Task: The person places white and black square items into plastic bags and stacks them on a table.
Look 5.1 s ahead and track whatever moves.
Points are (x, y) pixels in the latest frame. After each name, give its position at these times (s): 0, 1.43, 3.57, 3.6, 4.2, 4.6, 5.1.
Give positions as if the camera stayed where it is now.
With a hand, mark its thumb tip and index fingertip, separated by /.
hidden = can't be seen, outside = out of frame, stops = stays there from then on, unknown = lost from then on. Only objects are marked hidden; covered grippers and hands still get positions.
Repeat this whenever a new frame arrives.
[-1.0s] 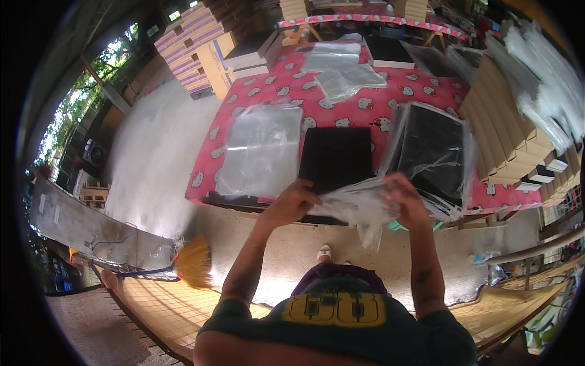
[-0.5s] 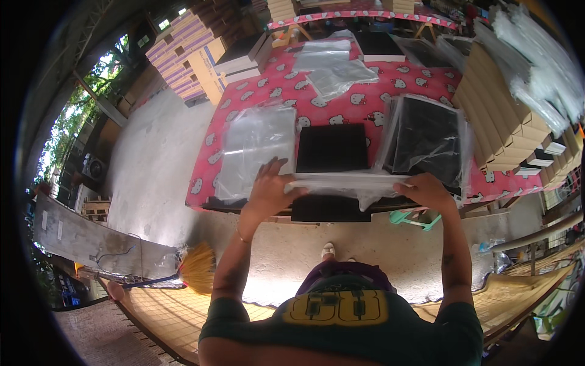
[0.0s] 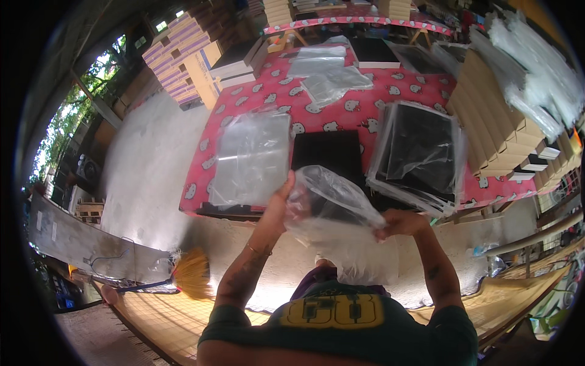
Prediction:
clear plastic bag: (336, 220) (333, 234) (393, 124) (404, 127) (426, 150) stops
black and white board: (328, 167) (327, 178) (393, 124) (404, 128) (426, 149) stops
clear plastic bag: (251, 159) (251, 159) (251, 159) (251, 159) (256, 155) (324, 196) (343, 204)
left hand: (293, 182)/(305, 198) (291, 230)/(287, 217) (337, 205)/(339, 206) (331, 204)/(331, 202) (279, 178)/(278, 180) (321, 174)/(316, 181) (310, 200)/(306, 199)
right hand: (382, 225)/(380, 230) (374, 235)/(376, 215) (415, 172)/(417, 165) (422, 172)/(425, 166) (391, 187)/(386, 185) (350, 189)/(348, 186) (375, 185)/(366, 180)

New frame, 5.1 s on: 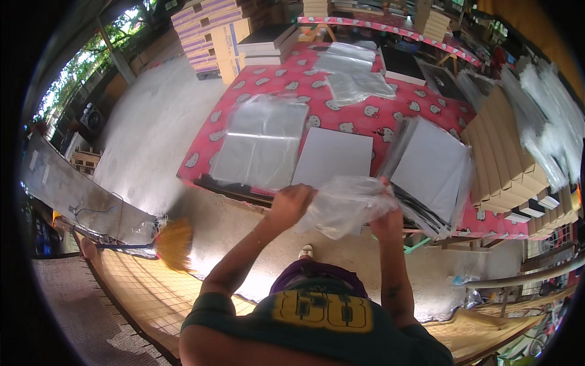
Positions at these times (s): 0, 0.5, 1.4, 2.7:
clear plastic bag: (346, 205) (339, 188) (358, 208) (332, 212)
left hand: (314, 194)/(310, 192) (277, 151)/(274, 158) (295, 160)/(310, 162) (279, 198)/(286, 197)
right hand: (381, 193)/(373, 186) (377, 178)/(382, 168) (396, 191)/(384, 186) (381, 214)/(373, 218)

